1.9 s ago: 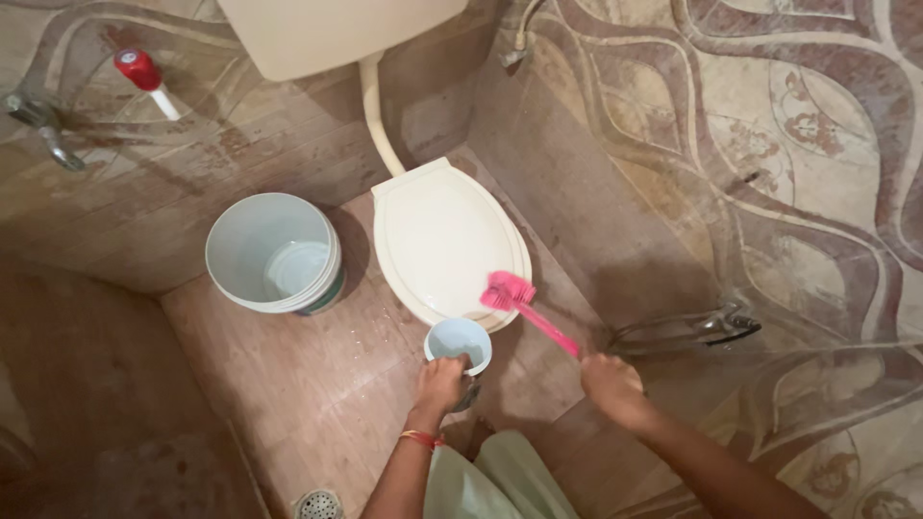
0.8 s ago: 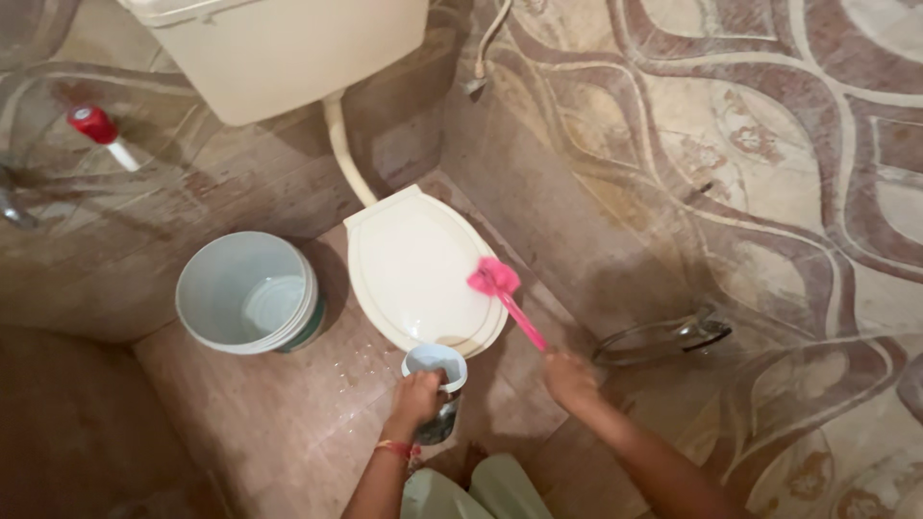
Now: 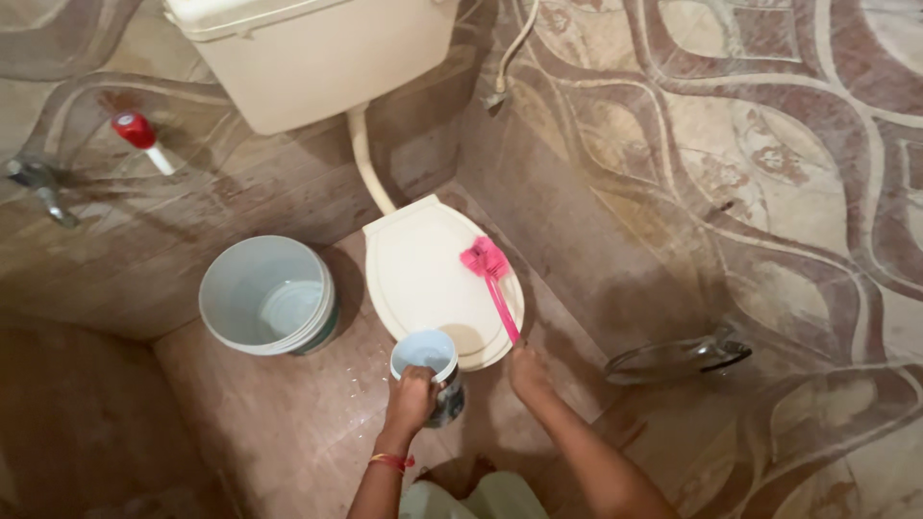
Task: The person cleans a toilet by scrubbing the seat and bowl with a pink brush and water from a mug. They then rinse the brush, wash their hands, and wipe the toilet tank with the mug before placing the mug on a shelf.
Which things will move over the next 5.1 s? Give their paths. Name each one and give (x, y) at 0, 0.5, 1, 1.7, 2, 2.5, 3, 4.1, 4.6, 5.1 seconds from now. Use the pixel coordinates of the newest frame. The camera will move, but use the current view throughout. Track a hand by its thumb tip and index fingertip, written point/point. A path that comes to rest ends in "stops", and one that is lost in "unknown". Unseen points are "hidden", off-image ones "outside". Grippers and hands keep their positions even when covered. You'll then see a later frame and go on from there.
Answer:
pink toilet brush: (495, 288) (496, 268) (491, 278) (470, 210) (483, 213) (421, 224) (492, 194) (466, 196) (470, 208) (529, 268)
light blue mug: (425, 362) (417, 373) (410, 366) (417, 299) (424, 282) (426, 279) (425, 274) (436, 284) (437, 286) (432, 298)
left hand: (438, 384)/(435, 378) (431, 400)/(426, 391) (425, 394)/(424, 386) (434, 322)/(432, 318) (442, 301)/(440, 297) (449, 293)/(445, 291) (450, 290)/(444, 287) (457, 303)/(453, 300) (458, 305)/(454, 303) (451, 319)/(447, 313)
right hand: (519, 350)/(523, 355) (516, 323)/(520, 318) (500, 333)/(507, 327) (499, 265)/(505, 255) (530, 263)/(529, 259) (482, 254)/(481, 245) (538, 240)/(540, 238) (503, 248)/(505, 242) (515, 260)/(519, 253) (547, 338)/(557, 351)

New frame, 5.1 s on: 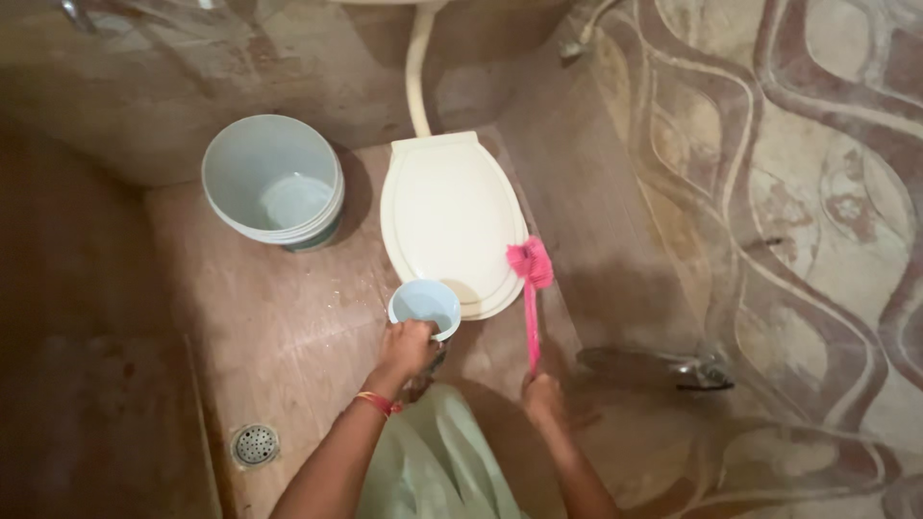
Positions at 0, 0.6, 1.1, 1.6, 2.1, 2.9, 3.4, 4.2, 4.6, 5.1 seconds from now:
pink toilet brush: (531, 297) (494, 335) (431, 282) (488, 288) (447, 282) (512, 276) (523, 279) (502, 255) (488, 232) (463, 227)
light blue mug: (424, 314) (416, 324) (408, 334) (412, 334) (410, 338) (422, 328) (423, 331) (424, 325) (423, 315) (423, 310)
left hand: (438, 344)/(435, 334) (428, 353)/(426, 346) (419, 362)/(419, 355) (427, 364)/(423, 355) (424, 370)/(420, 362) (437, 362)/(433, 352) (435, 362)/(435, 354) (434, 356)/(435, 345) (436, 347)/(435, 336) (436, 340)/(437, 329)
right hand: (528, 376)/(533, 389) (502, 415)/(508, 439) (462, 360)/(467, 346) (527, 366)/(531, 357) (491, 361)/(500, 367) (518, 356)/(522, 359) (526, 350)/(529, 345) (515, 339)/(520, 343) (505, 307)/(510, 291) (490, 302)/(497, 286)

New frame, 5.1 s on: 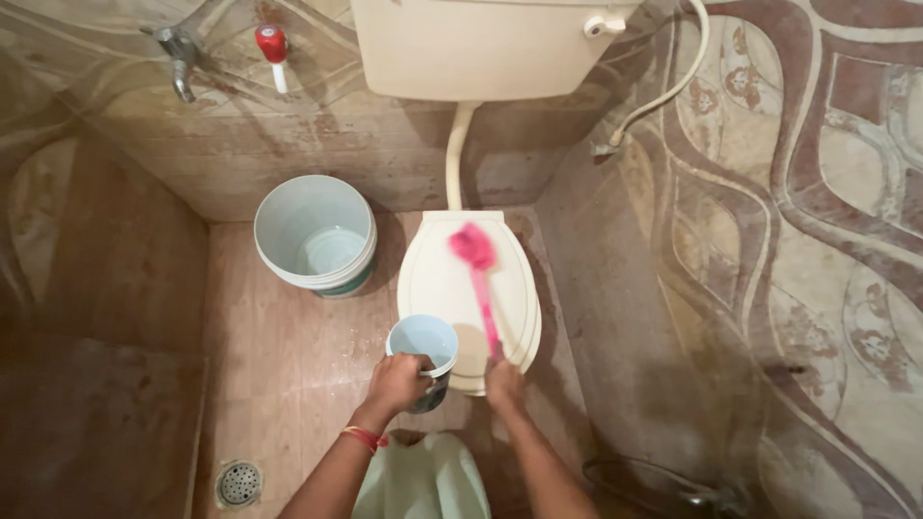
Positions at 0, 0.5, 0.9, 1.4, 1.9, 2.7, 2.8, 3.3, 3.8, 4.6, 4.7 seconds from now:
pink toilet brush: (480, 281) (452, 282) (515, 287) (532, 286) (513, 294) (509, 360) (483, 373) (469, 384) (446, 344) (496, 306) (488, 331)
light blue mug: (423, 350) (426, 354) (423, 349) (422, 353) (428, 353) (420, 369) (415, 373) (402, 386) (394, 386) (372, 365) (376, 364)
left hand: (428, 382)/(432, 371) (433, 385)/(435, 375) (437, 379)/(434, 372) (428, 388)/(431, 377) (429, 385)/(434, 381) (420, 401)/(427, 395) (416, 406)/(422, 398) (411, 420)/(411, 409) (401, 416)/(406, 409) (386, 398)/(381, 389) (390, 393)/(386, 383)
right hand: (491, 359)/(501, 345) (484, 353)/(490, 336) (512, 364)/(521, 363) (522, 357)/(532, 353) (501, 373)/(506, 388) (485, 443)/(485, 453) (473, 465)/(480, 464) (488, 494)/(497, 471) (478, 438)/(484, 422) (500, 387)/(505, 380) (493, 419)/(499, 427)

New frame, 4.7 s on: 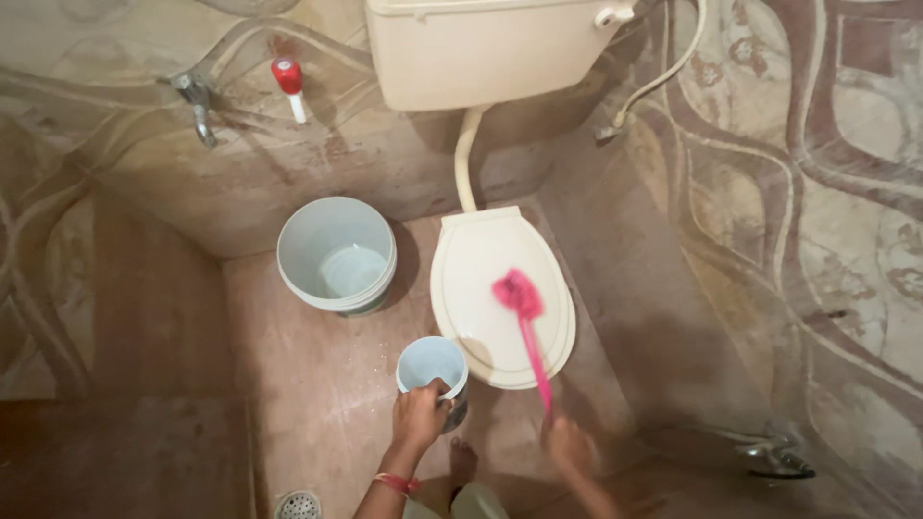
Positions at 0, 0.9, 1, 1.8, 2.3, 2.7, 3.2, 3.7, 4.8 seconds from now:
pink toilet brush: (528, 330) (462, 276) (491, 262) (491, 197) (492, 177) (510, 183) (528, 220) (579, 309) (522, 433)
light blue mug: (433, 373) (429, 368) (428, 366) (417, 343) (429, 313) (428, 317) (435, 344) (470, 370) (440, 409)
left hand: (451, 401)/(445, 391) (445, 396)/(443, 385) (444, 395)/(442, 384) (433, 370)/(431, 357) (446, 341)/(443, 330) (446, 344)/(444, 332) (453, 371)/(452, 359) (484, 402)/(483, 390) (451, 445)/(451, 429)
right hand: (548, 415)/(554, 423) (496, 335)/(500, 334) (510, 323)/(516, 318) (534, 218)/(542, 221) (542, 195)/(548, 190) (540, 202)/(544, 200) (572, 269)/(575, 273) (590, 371)/(588, 374) outside

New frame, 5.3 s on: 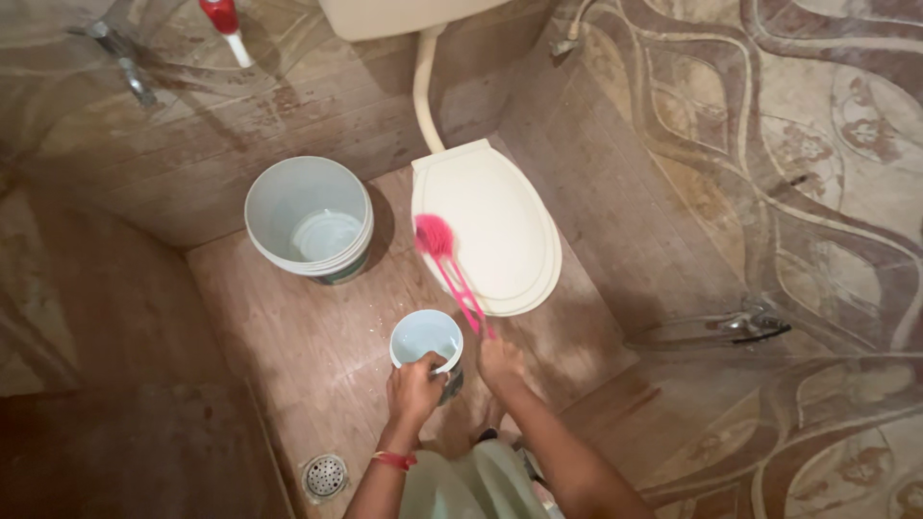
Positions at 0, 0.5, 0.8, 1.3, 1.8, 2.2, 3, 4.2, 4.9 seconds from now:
pink toilet brush: (451, 271) (499, 316) (468, 232) (469, 256) (473, 277) (493, 208) (498, 300) (497, 263) (530, 237)
left hand: (445, 374)/(442, 362) (451, 372)/(447, 361) (445, 374)/(444, 364) (450, 359)/(447, 346) (446, 361)/(443, 349) (451, 366)/(449, 352) (440, 368)/(442, 354) (451, 383)/(451, 367) (467, 371)/(462, 357)
right hand: (488, 346)/(488, 332) (549, 390)/(548, 366) (498, 300)/(504, 281) (519, 322)/(523, 303) (531, 345)/(527, 327) (504, 272)/(510, 256) (522, 377)/(531, 370) (520, 339)/(525, 326) (538, 302)/(546, 284)

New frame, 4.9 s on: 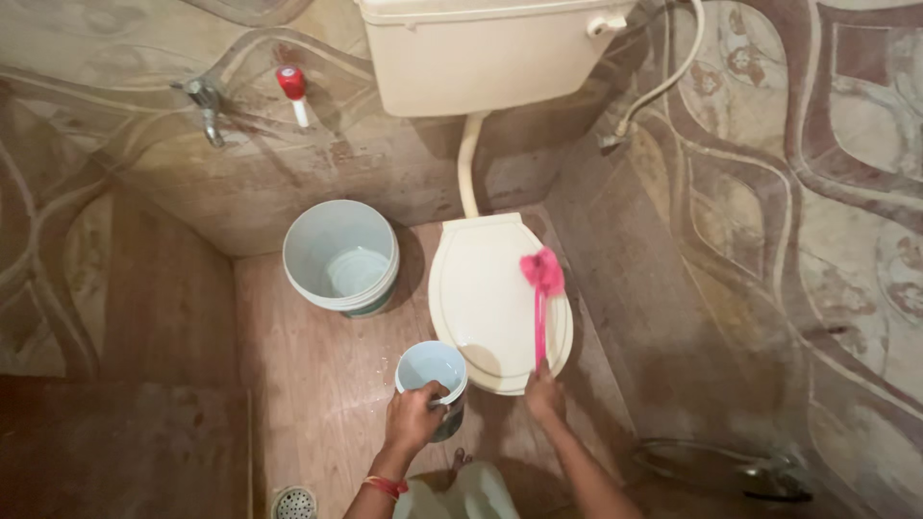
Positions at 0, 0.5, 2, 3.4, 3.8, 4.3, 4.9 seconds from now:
pink toilet brush: (541, 304) (524, 272) (542, 350) (504, 378) (495, 345) (496, 317) (527, 320)
light blue mug: (431, 378) (435, 375) (434, 375) (420, 378) (432, 364) (450, 326) (466, 315)
left hand: (445, 409)/(445, 394) (452, 404)/(449, 390) (443, 408)/(445, 394) (428, 413)/(430, 401) (437, 393)/(451, 374) (454, 354)/(469, 337) (479, 345)/(480, 334)
right hand: (531, 368)/(544, 354) (528, 333)/(536, 321) (531, 424)/(531, 432) (533, 465)/(535, 476) (489, 390)/(486, 387) (465, 348)/(481, 340) (488, 321)/(482, 329)

